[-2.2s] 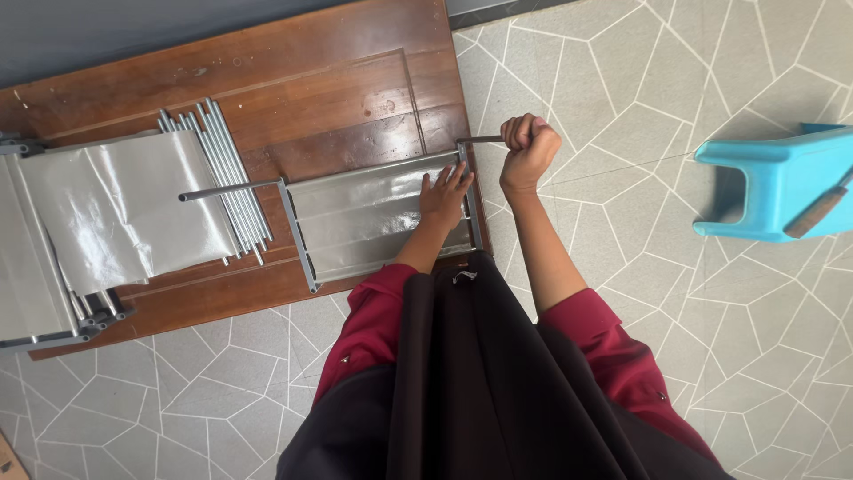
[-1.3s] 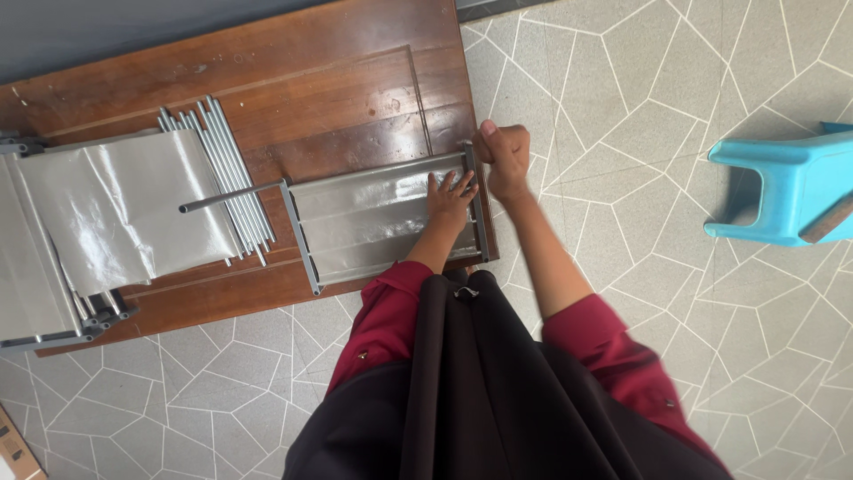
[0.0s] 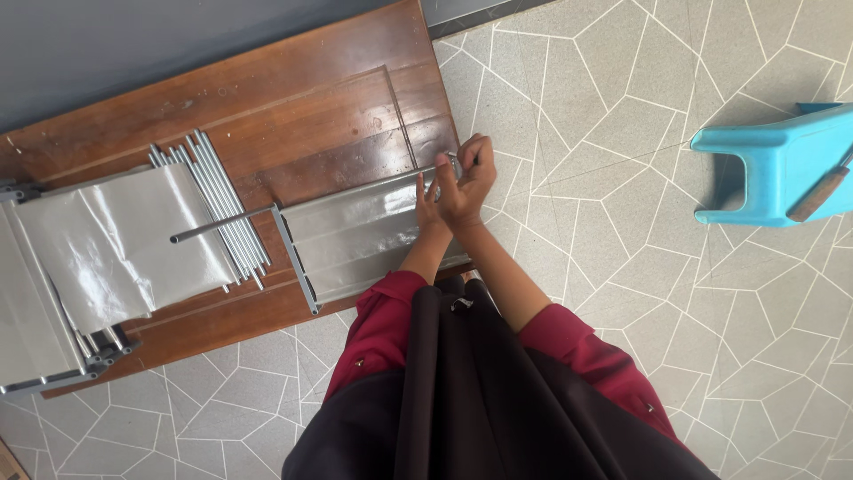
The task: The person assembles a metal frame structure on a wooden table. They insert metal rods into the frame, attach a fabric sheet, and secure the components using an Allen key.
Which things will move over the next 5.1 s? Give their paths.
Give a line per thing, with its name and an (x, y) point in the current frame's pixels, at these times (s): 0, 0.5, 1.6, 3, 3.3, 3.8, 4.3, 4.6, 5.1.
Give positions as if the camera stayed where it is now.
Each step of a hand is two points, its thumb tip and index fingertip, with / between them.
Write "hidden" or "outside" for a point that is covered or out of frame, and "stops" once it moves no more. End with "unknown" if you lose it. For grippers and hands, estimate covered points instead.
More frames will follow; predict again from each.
thin metal rod: (461, 157) (461, 151) (470, 146) (479, 133) stops
thin metal rod: hidden hidden hidden (269, 167) (272, 165) (240, 262) (281, 333) (314, 328) (310, 339)
left hand: (465, 212)/(458, 181) (452, 212)/(464, 195) (445, 195)/(449, 177) (244, 235)/(241, 227) (242, 239)/(240, 230) (243, 259)/(221, 228) (308, 291)/(312, 279) (333, 308)/(333, 274) (334, 304)/(337, 272)
right hand: (442, 153)/(461, 162) (446, 147)/(463, 158) (446, 164)/(466, 144) (285, 218)/(300, 211) (295, 223)/(308, 214) (232, 261)/(242, 252) (310, 314)/(312, 331) (337, 308)/(344, 324) (332, 327)/(344, 338)

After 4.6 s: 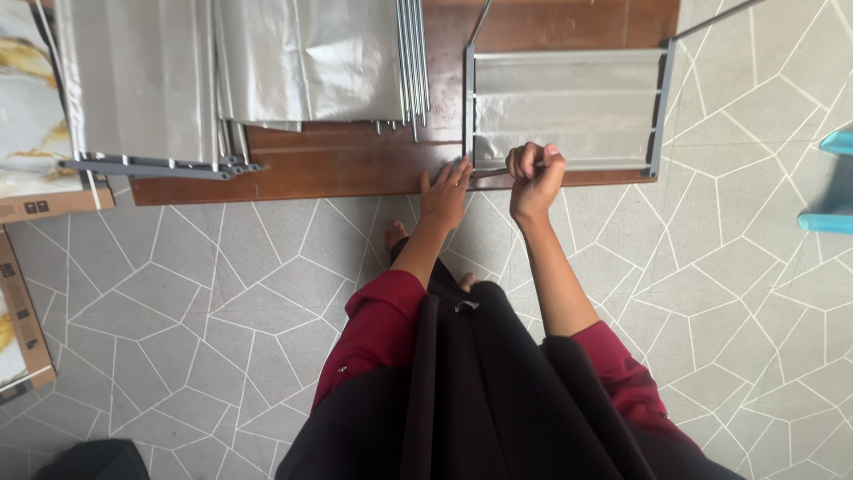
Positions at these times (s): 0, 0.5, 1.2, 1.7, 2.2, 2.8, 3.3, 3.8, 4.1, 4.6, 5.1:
thin metal rod: (505, 171) (504, 177) (483, 203) (490, 193) (491, 197) (489, 199) (487, 204) (492, 201) (475, 209) stops
left hand: (455, 203)/(467, 166) (455, 200)/(469, 166) (467, 193)/(468, 171) (475, 201)/(481, 161) (478, 195)/(486, 164) (472, 194)/(485, 164) (471, 199)/(483, 165) (471, 195)/(479, 160) (452, 190)/(462, 166) (395, 170)/(397, 159) (401, 148)/(394, 139)
right hand: (552, 145)/(537, 176) (549, 160)/(534, 190) (469, 201)/(492, 222) (500, 193)/(508, 211) (493, 203)/(499, 215) (492, 205)/(512, 219) (475, 201)/(488, 221) (480, 209)/(494, 212) (478, 207)/(495, 186) (406, 164)/(418, 169) (404, 157)/(416, 165)

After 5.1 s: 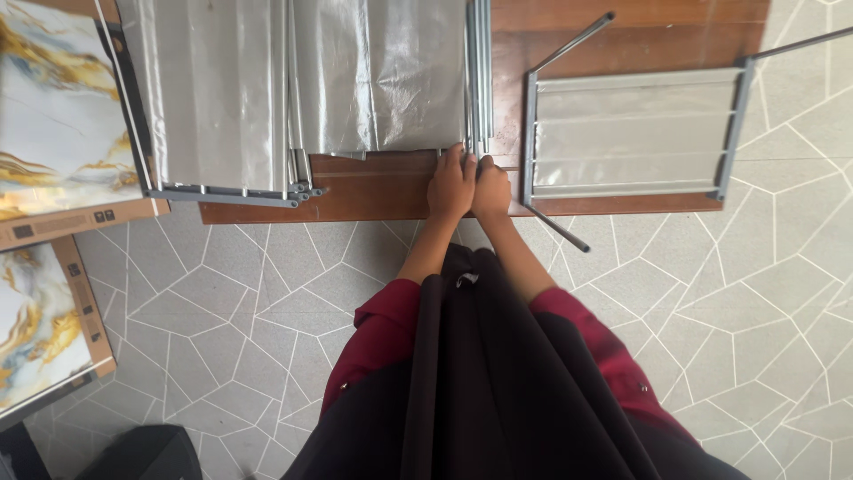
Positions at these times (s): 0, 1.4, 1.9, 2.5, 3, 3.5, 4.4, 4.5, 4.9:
thin metal rod: (473, 83) (704, 203) (681, 207) (676, 217) (670, 219) (677, 217) (666, 221) (665, 222) (669, 227)
left hand: (471, 157)/(462, 147) (723, 205)/(714, 200) (666, 206)/(691, 193) (637, 218)/(687, 191) (635, 218)/(686, 190) (635, 217)/(686, 189) (631, 222)/(684, 193) stops
right hand: (469, 165)/(480, 172) outside/(842, 244) outside/(802, 237) (848, 239)/(792, 254) (825, 224)/(782, 250) (840, 223)/(799, 233) (817, 230)/(785, 237) (813, 223)/(777, 244) (794, 233)/(781, 250)

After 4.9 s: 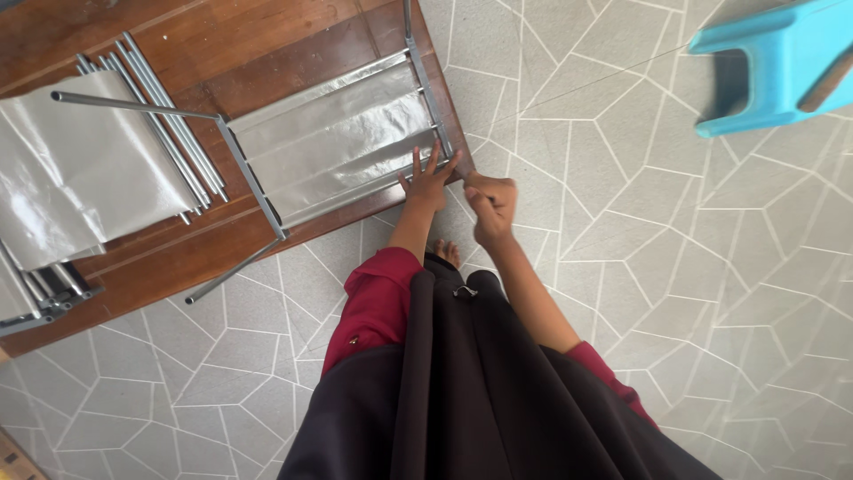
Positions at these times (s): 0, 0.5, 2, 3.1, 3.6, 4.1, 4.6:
thin metal rod: (477, 188) (462, 172) (480, 160) stops
gray fabric sheet: hidden hidden (86, 186) outside outside (17, 204) (68, 72)
left hand: (424, 198)/(460, 152) (437, 213)/(432, 183) (115, 262)/(122, 258) outside outside (101, 246)/(99, 248) (127, 122)/(141, 135)
right hand: (471, 189)/(483, 204) (434, 205)/(444, 187) (140, 266)/(124, 247) outside outside outside (155, 233)/(170, 149)

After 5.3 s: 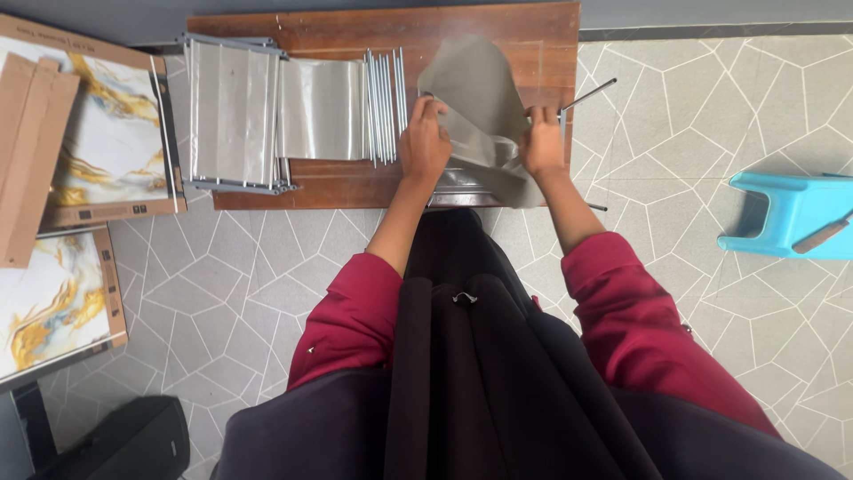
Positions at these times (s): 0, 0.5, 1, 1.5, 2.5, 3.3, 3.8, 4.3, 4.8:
gray fabric sheet: (480, 113) (451, 109) (468, 113) (446, 121) (453, 145) (451, 145) (481, 150) (476, 162) (470, 168)
left hand: (440, 131)/(441, 113) (453, 123)/(433, 90) (438, 180)/(428, 165) (436, 190)/(421, 179) (418, 131)/(397, 125) (413, 181)/(412, 167) (427, 193)/(418, 186) (430, 213)/(423, 200) (431, 208)/(425, 200)
right hand: (529, 134)/(527, 112) (440, 156)/(447, 147) (429, 133)/(450, 139) (420, 143)/(440, 145) (415, 201)/(428, 200) (460, 143)/(455, 113) (452, 133)/(450, 131) (453, 150)/(450, 147) (444, 152)/(442, 150)

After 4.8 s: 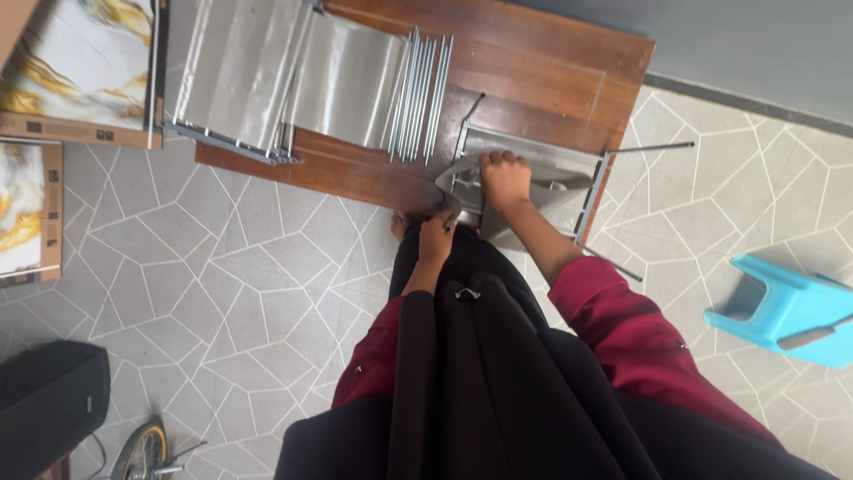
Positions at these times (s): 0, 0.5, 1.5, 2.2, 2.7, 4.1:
gray fabric sheet: (510, 193) (504, 199) (476, 182) (521, 143) (516, 123) (611, 91)
left hand: (455, 221)/(451, 211) (444, 187)/(454, 146) (481, 175)/(493, 148) (468, 158)/(463, 153) (426, 184)/(411, 180) (534, 109)/(557, 83)
right hand: (490, 171)/(488, 169) (469, 191)/(468, 184) (490, 178)/(489, 168) (505, 179)/(513, 167) (502, 150)/(501, 133) (699, 127)/(706, 110)

